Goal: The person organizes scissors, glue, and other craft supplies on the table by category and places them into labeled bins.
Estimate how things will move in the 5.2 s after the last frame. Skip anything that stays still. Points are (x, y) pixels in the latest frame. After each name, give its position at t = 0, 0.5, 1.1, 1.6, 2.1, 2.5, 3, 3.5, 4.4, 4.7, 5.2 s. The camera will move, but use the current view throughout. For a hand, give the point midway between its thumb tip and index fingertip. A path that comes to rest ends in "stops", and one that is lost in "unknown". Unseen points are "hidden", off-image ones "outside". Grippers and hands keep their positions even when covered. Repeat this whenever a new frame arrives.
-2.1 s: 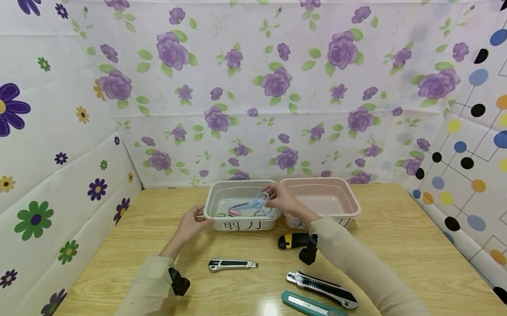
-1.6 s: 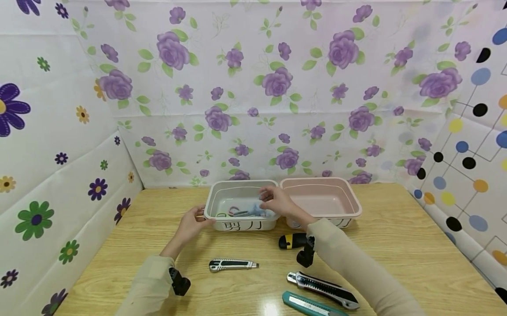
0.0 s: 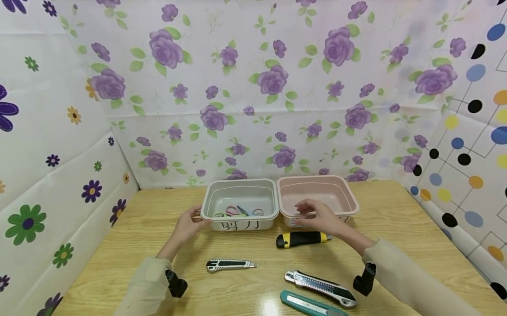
large silver and black utility knife: (320, 286) (320, 286) (320, 286) (320, 286) (320, 284) (319, 284) (318, 280) (318, 270) (320, 225) (322, 210) (323, 201)
right hand: (291, 213) (304, 235) (318, 261) (324, 273) (321, 281) (320, 283) (319, 281) (319, 270) (321, 225) (323, 211) (323, 200)

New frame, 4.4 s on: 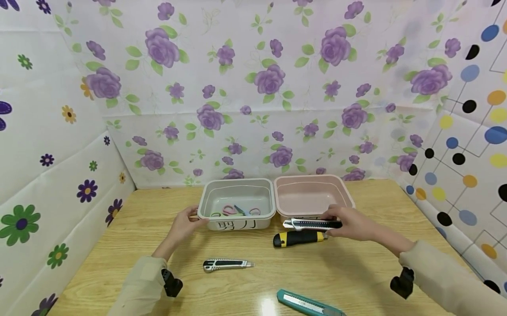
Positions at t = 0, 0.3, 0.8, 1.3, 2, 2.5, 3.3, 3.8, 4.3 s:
large silver and black utility knife: (316, 225) (318, 209) (320, 200) (319, 198) (315, 200) (313, 199) (310, 205) hidden hidden
right hand: (318, 225) (319, 210) (320, 199) (319, 197) (314, 198) (313, 199) (310, 203) (312, 193) (310, 201)

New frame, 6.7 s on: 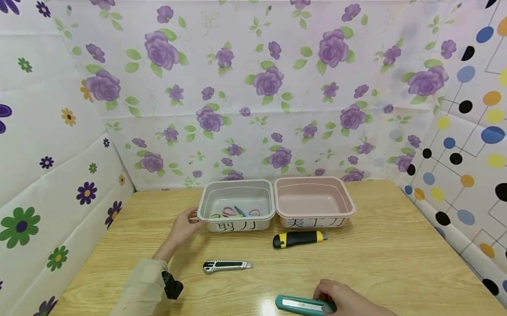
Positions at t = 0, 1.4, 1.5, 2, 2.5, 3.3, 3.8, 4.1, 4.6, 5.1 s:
teal utility knife: (309, 306) (310, 276) (310, 273) (307, 250) (309, 230) (314, 201) (315, 197) (314, 196) (313, 197) (310, 198)
right hand: (309, 305) (312, 273) (311, 269) (309, 248) (310, 230) (316, 202) (317, 197) (316, 196) (314, 197) (310, 198)

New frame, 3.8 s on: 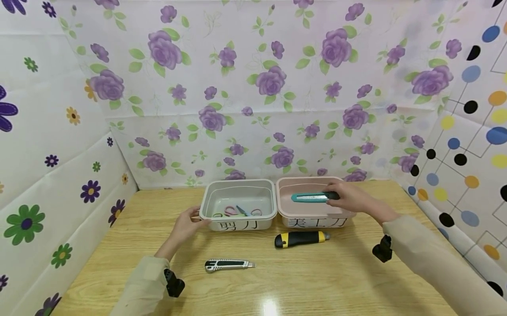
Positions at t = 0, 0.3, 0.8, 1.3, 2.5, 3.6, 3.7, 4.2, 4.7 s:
teal utility knife: (317, 197) (316, 196) (315, 197) (312, 198) (313, 211) stops
right hand: (319, 197) (318, 196) (317, 197) (312, 198) (306, 201) (247, 248) (242, 252) (234, 258) (228, 262)

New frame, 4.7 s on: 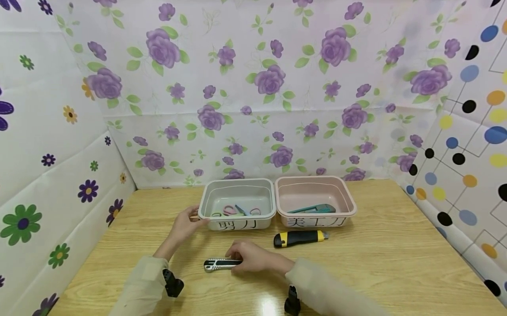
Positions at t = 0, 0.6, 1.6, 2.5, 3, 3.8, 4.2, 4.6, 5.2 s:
small white and black utility knife: (228, 263) (229, 264) (255, 241) (294, 210) (306, 204) (310, 197) (307, 201) (307, 202) (305, 211)
right hand: (227, 262) (228, 262) (253, 239) (290, 211) (303, 202) (308, 196) (304, 198) (304, 199) (305, 194)

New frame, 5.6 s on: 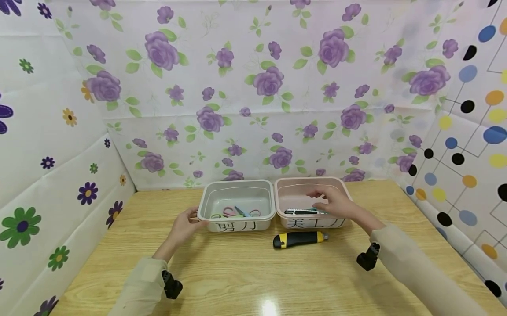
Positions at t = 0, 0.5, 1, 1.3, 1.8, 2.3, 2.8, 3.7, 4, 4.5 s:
yellow and black utility knife: (300, 239) (300, 239) (300, 239) (300, 239) (300, 239) (299, 240) (299, 243) (297, 232) (301, 219) (309, 206)
right hand: (304, 199) (302, 216) (304, 236) (304, 237) (300, 236) (300, 237) (300, 239) (299, 228) (303, 217) (311, 203)

